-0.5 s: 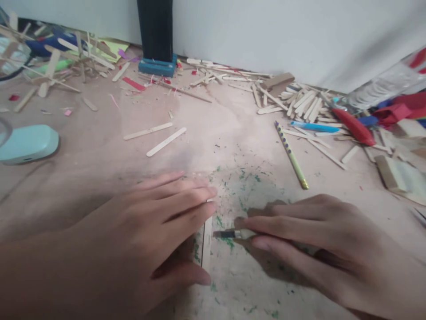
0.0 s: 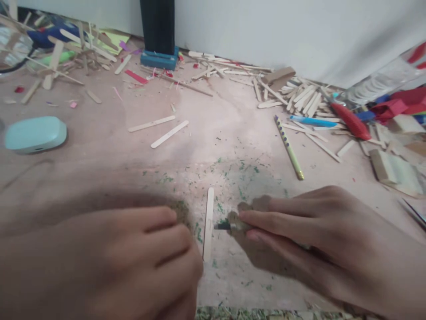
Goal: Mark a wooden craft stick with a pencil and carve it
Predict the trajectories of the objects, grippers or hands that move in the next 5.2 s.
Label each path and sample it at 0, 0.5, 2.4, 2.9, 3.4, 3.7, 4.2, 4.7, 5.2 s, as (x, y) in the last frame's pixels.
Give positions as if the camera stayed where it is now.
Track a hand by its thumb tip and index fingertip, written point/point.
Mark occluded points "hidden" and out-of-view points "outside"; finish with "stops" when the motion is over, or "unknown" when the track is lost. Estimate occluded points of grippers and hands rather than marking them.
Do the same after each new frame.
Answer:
carving knife with olive wooden handle: (273, 198) (270, 178) hidden hidden (270, 111) (262, 113) (276, 110) (264, 114) hidden
wooden craft stick: (209, 221) (210, 216) hidden hidden (212, 150) (212, 146) (211, 148) stops

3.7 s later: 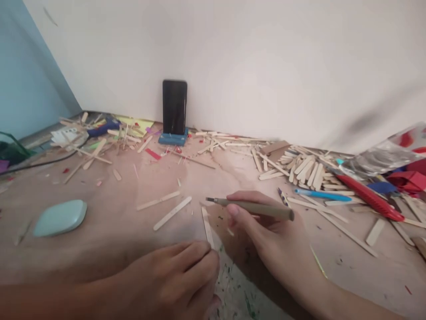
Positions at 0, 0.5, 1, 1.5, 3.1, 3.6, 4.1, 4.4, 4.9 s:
carving knife with olive wooden handle: (253, 208) (262, 219) (251, 221) hidden hidden (245, 222) (244, 222) (242, 221) (241, 220)
left hand: (222, 298)/(216, 282) (222, 288)/(218, 269) (212, 293)/(212, 286) (213, 283)/(215, 270) (204, 273)/(221, 269) (203, 276)/(219, 271) (206, 284)/(219, 276) (206, 283)/(214, 282) (207, 281)/(211, 286)
right hand: (226, 202)/(226, 203) (230, 219)/(227, 221) (224, 220)/(220, 225) unknown

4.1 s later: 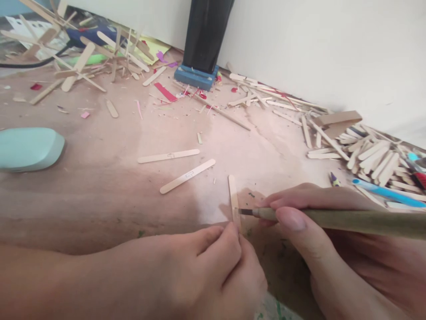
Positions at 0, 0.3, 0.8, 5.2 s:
left hand: (235, 283)/(245, 266) (234, 281)/(235, 271) (240, 282)/(233, 277) (240, 297)/(241, 280)
right hand: (284, 206)/(273, 205) (274, 204)/(269, 201) (263, 202)/(267, 205) unknown

